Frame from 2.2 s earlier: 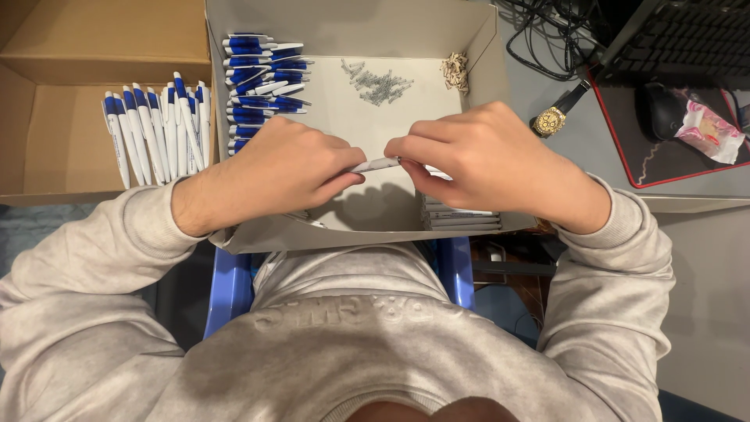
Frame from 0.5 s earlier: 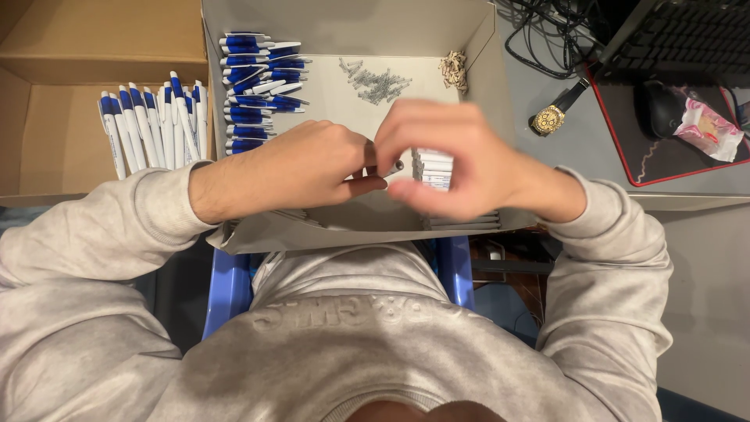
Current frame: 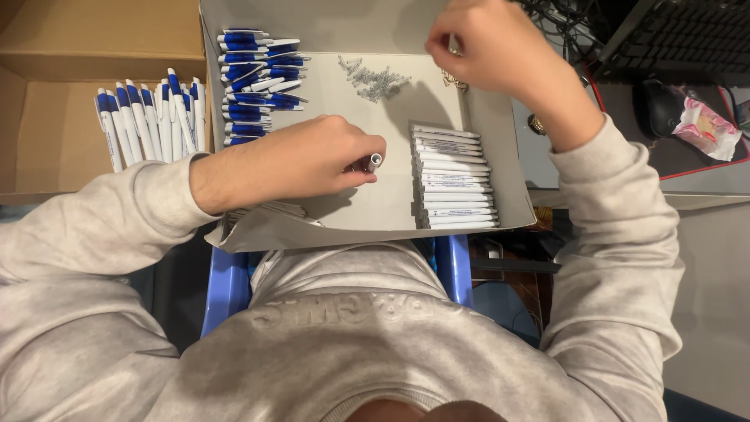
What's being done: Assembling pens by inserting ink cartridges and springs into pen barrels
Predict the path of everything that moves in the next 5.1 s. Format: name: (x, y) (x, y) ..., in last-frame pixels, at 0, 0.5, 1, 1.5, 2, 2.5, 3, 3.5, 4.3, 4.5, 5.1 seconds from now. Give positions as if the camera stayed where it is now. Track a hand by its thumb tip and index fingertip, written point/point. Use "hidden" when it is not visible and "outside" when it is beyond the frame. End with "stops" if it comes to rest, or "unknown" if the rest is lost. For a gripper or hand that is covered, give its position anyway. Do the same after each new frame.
left hand: (371, 181)/(354, 169) (365, 182)/(355, 172) (364, 183)/(356, 172) (364, 183)/(356, 172) (365, 183)/(356, 173) (371, 183)/(358, 173) (364, 180)/(360, 177) (363, 182)/(361, 177) (361, 178)/(360, 176) (359, 182)/(359, 176) (375, 123)/(375, 121)
right hand: (440, 45)/(437, 50) (451, 61)/(452, 65) (458, 61)/(452, 73) (463, 61)/(455, 73) (445, 56)/(446, 56) (413, 115)/(401, 117) (389, 155)/(384, 156) (381, 159)/(381, 160) (377, 164)/(380, 167) (379, 166)/(374, 169) (381, 173)/(370, 166)

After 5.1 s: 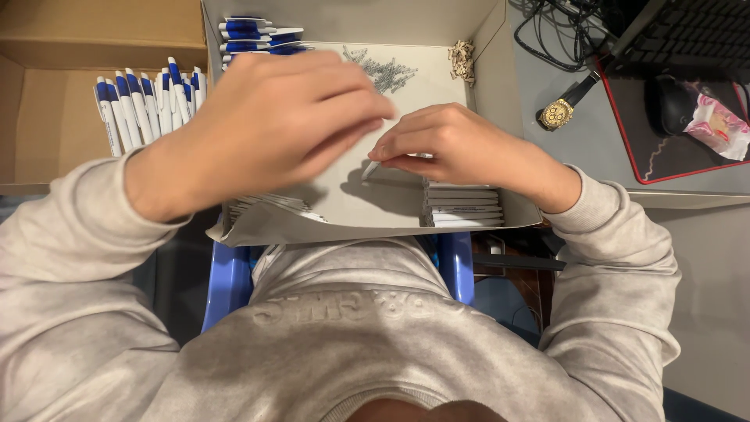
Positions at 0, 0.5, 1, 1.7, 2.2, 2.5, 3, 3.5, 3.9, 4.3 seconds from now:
left hand: (381, 114)/(382, 112) (396, 151)/(451, 167) (280, 127)/(294, 132) (281, 163)/(291, 169) (429, 259)/(477, 290) (507, 305)/(589, 355) (429, 416)/(344, 331) (311, 45)/(237, 74) (306, 77)/(286, 62) (277, 96)/(278, 84)
right hand: (385, 166)/(374, 159) (382, 154)/(378, 159) (384, 154)/(381, 160) (386, 154)/(381, 158) (385, 152)/(381, 158) (389, 151)/(383, 159) (392, 157)/(384, 157) (388, 166)/(377, 158) stops

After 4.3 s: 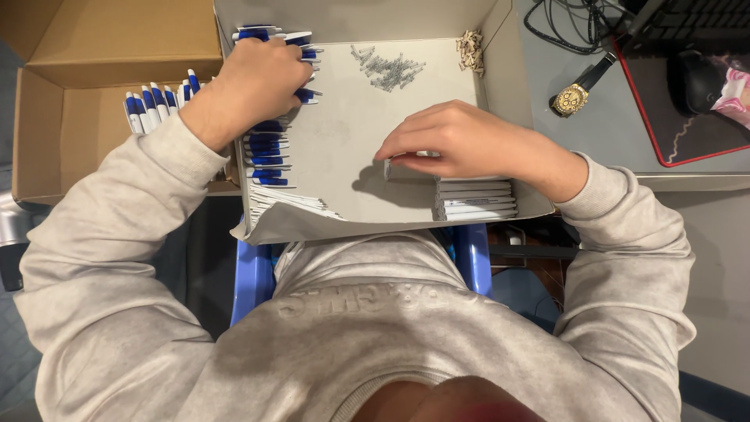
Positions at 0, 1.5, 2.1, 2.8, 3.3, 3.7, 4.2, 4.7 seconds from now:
white pen barrel: (387, 169) (427, 134) (422, 126) (426, 132) (427, 138) (428, 143) (433, 149) (405, 143)
blue pen top with white clip: hidden (314, 96) (357, 120) (367, 132) (371, 139) (376, 142) (388, 150) (332, 144)
left hand: (287, 96)/(287, 85) (311, 99)/(309, 92) (354, 124)/(353, 111) (369, 138)/(367, 122) (373, 147)/(372, 134) (376, 147)/(377, 143) (389, 156)/(395, 150) (345, 144)/(360, 137)
right hand: (397, 163)/(378, 158) (410, 124)/(374, 124) (400, 130)/(383, 113) (400, 141)/(393, 128) (398, 147)/(393, 129) (398, 145)/(389, 134) (400, 151)/(400, 133) (446, 156)/(433, 133)

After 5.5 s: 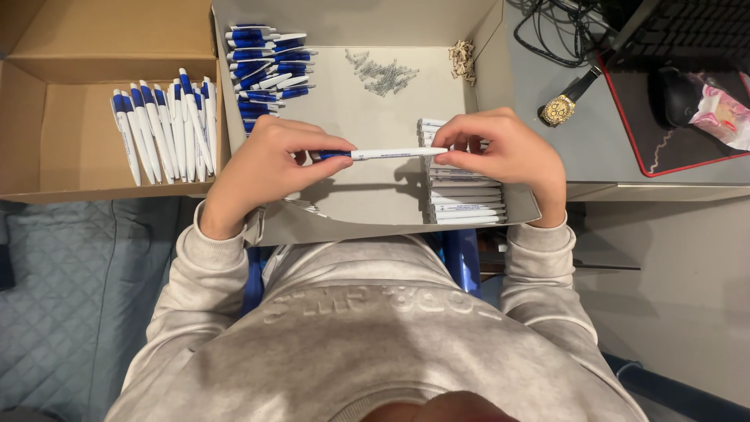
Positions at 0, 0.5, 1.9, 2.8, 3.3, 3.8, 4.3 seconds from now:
white pen barrel: (400, 152) (401, 151) (401, 139) stops
blue pen top with white clip: (333, 155) (336, 156) (340, 143) stops
left hand: (343, 159)/(356, 153) (346, 160)/(359, 153) (350, 151)/(362, 138) (350, 144)/(358, 135) (351, 140)/(357, 133) (353, 142)/(361, 132) (357, 146)/(361, 137)
right hand: (440, 155)/(435, 147) (440, 152)/(435, 151) (439, 139)/(438, 156) (447, 145)/(439, 132) (447, 142)/(440, 136) stops

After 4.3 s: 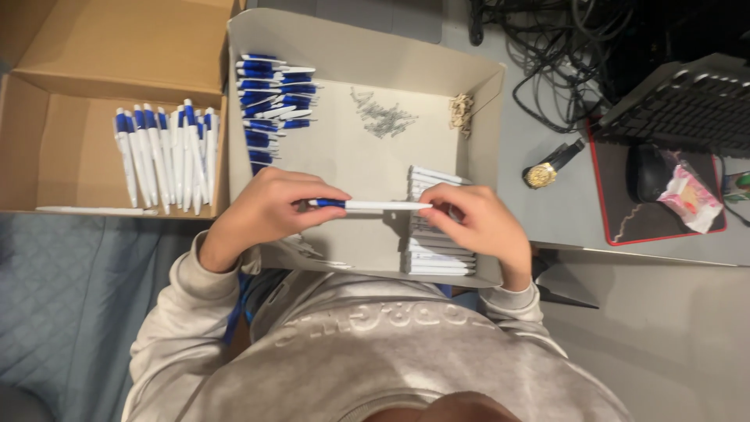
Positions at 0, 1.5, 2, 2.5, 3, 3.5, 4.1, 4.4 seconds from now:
white pen barrel: (388, 205) (380, 220) (384, 216) stops
blue pen top with white clip: (329, 203) (324, 215) (325, 209) (327, 215) stops
left hand: (343, 209)/(347, 203) (338, 227)/(345, 216) (332, 220)/(345, 214) (335, 224)/(345, 223) (337, 231)/(349, 220) (333, 231)/(346, 228) (327, 223)/(343, 230) (332, 224)/(345, 228)
right hand: (428, 209)/(419, 206) (415, 216)/(419, 244) (417, 221)/(418, 233) (412, 221)/(416, 237) (409, 222)/(419, 248) (421, 227)/(413, 210) (420, 224)/(415, 210) (420, 220)/(412, 218)

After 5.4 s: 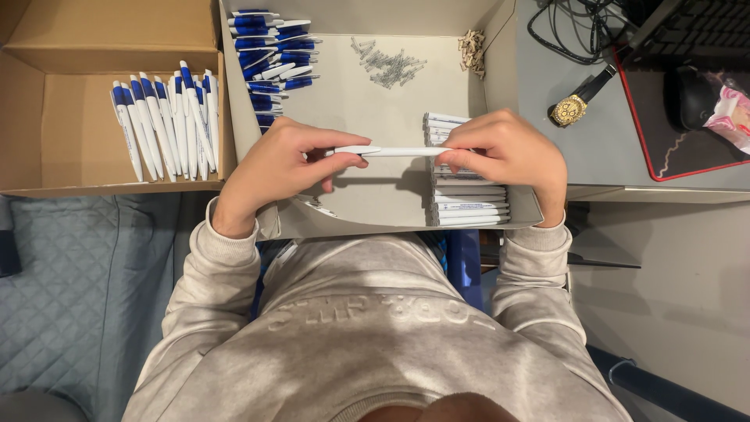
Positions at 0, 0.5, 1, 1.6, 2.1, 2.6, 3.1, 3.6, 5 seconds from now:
left hand: (353, 161)/(371, 150) (357, 168)/(374, 153) (351, 155)/(362, 165) (355, 162)/(360, 170) (356, 167)/(364, 166) (355, 169)/(364, 158) (358, 163)/(366, 148) stops
right hand: (439, 151)/(451, 170) (441, 147)/(457, 177) (440, 158)/(440, 152) (437, 151)/(444, 166) (438, 145)/(457, 174) (439, 147)/(444, 166) (441, 147)/(423, 135) (439, 148)/(422, 140) (443, 143)/(450, 168)

